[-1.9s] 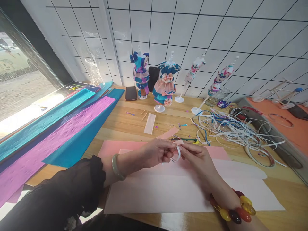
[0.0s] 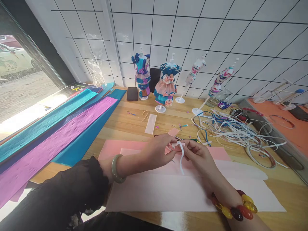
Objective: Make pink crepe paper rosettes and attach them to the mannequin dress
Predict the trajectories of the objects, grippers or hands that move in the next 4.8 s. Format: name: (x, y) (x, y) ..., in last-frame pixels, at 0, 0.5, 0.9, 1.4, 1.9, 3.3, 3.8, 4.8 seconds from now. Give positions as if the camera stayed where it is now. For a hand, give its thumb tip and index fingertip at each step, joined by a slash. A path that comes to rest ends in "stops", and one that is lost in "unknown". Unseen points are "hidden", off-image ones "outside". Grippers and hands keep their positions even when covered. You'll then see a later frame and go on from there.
pink crepe paper rosette: (179, 144) (178, 145) (178, 144) (176, 146) (177, 146) (177, 143) (178, 144) (181, 150)
white tie strip: (182, 157) (177, 159) (179, 158) (174, 159) (177, 159) (178, 159) (179, 160) (186, 162)
left hand: (177, 151)/(178, 147) (171, 147)/(175, 149) (176, 148)/(177, 145) (171, 147)/(176, 151) (169, 148)/(170, 149) (178, 146)/(176, 150) (177, 147)/(174, 151) (178, 154)/(179, 157)
right hand: (181, 146)/(178, 149) (179, 146)/(177, 149) (180, 145)/(177, 147) (177, 147)/(178, 154) (177, 146)/(174, 147) (179, 147)/(175, 148) (179, 149)/(175, 148) (181, 153)/(174, 155)

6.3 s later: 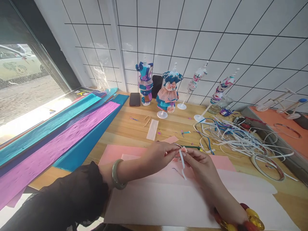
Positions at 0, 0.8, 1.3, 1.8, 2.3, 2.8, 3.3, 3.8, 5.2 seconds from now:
white tie strip: (183, 162) (181, 162) (185, 160) (181, 165) (183, 166) (184, 161) (189, 159) (182, 161) (185, 165)
left hand: (176, 150)/(184, 155) (174, 153)/(175, 157) (179, 153)/(180, 158) (175, 153)/(178, 158) (175, 152)/(171, 158) (178, 154)/(180, 158) (178, 151)/(180, 154) (177, 152)/(179, 154) (178, 150)/(177, 158)

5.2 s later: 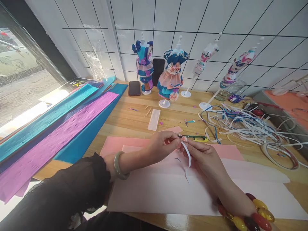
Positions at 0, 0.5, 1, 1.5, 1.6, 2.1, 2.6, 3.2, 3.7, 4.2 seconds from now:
pink crepe paper rosette: (183, 140) (185, 140) (183, 138) (179, 137) (179, 137) (176, 133) (174, 131) (174, 132) (177, 138) (179, 147)
white tie strip: (189, 156) (192, 157) (190, 156) (190, 160) (188, 160) (183, 163) (179, 163) (178, 162) (178, 164) (178, 170)
black and yellow thread snips: (195, 137) (195, 137) (195, 137) (195, 137) (195, 137) (195, 137) (193, 142) (203, 146) (192, 146) (189, 152)
left hand: (181, 140)/(181, 149) (184, 140)/(183, 148) (181, 140)/(178, 146) (181, 135)/(177, 144) (181, 135)/(177, 144) (178, 131)/(176, 139) (175, 129)/(175, 136) (176, 130)/(174, 137) (183, 137)/(177, 143) (184, 145)/(178, 150)
right hand: (184, 144)/(180, 138) (186, 142)/(181, 136) (189, 142)/(187, 146) (181, 148)/(181, 152) (180, 148)/(179, 150) (191, 141)/(186, 139) (197, 143)/(188, 136) (205, 143)/(195, 143) (193, 152)/(190, 159) (193, 154)/(193, 161)

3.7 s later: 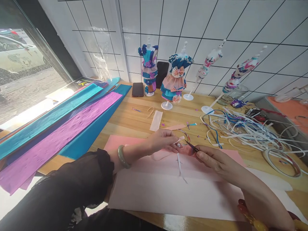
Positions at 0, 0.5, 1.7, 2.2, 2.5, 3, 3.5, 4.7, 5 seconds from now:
pink crepe paper rosette: (180, 140) (181, 148) (181, 154) (179, 144) (177, 137) (174, 131) (170, 128) (187, 152) (185, 148)
white tie strip: (179, 165) (179, 171) (177, 174) (177, 172) (177, 168) (173, 163) (178, 158) hidden hidden
black and yellow thread snips: (193, 148) (191, 154) (187, 157) (186, 155) (193, 138) (191, 133) (199, 137) stops
left hand: (186, 139)/(179, 144) (186, 147)/(180, 152) (187, 154)/(180, 157) (185, 143)/(178, 147) (181, 135)/(176, 142) (175, 130)/(172, 135) (172, 125)/(169, 131) (188, 151)/(184, 159) (185, 146)/(183, 156)
right hand: (195, 154)/(192, 160) (194, 155)/(194, 163) (190, 158)/(199, 169) (190, 158)/(191, 164) (196, 143)/(196, 147) (191, 145)/(188, 141) (184, 149)/(180, 149) (186, 153)/(185, 137) (189, 154)/(185, 137)

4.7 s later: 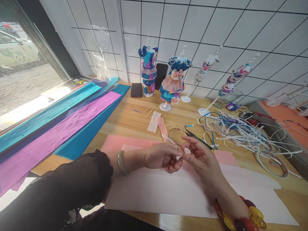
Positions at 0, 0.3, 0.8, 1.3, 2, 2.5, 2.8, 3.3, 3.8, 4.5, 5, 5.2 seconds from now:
pink crepe paper rosette: (184, 153) (183, 149) (180, 153) (181, 153) (183, 144) (183, 148) (185, 146) (179, 145) (178, 142) (180, 147) (178, 145) (178, 145)
left hand: (186, 152)/(181, 159) (182, 146)/(180, 156) (183, 149)/(183, 158) (184, 147)/(182, 158) (180, 147)/(178, 153) (181, 153)/(180, 152) (185, 150)/(182, 152) (180, 145)/(177, 148) (180, 142)/(180, 145) (182, 146)/(180, 150) (182, 147)/(178, 147) (182, 146)/(176, 146)
right hand: (184, 153)/(182, 138) (186, 155)/(182, 138) (186, 150)/(182, 148) (188, 150)/(184, 150) (185, 149)/(185, 136) (188, 146)/(188, 135) (188, 146)/(188, 135) (185, 148)/(184, 143) (181, 148)/(181, 141) (185, 146)/(183, 145) (183, 147)/(180, 147) (184, 146)/(180, 145)

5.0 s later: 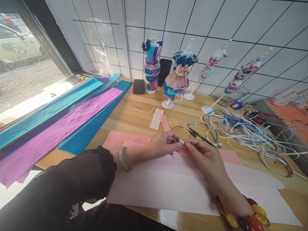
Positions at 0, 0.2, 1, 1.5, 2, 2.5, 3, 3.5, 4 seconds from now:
left hand: (185, 145)/(180, 145) (185, 144)/(179, 143) (185, 144)/(179, 143) (183, 138)/(179, 140) (184, 143)/(182, 142) (185, 141)/(181, 141) (185, 141)/(182, 140) (186, 146)/(182, 137) (184, 147)/(181, 135)

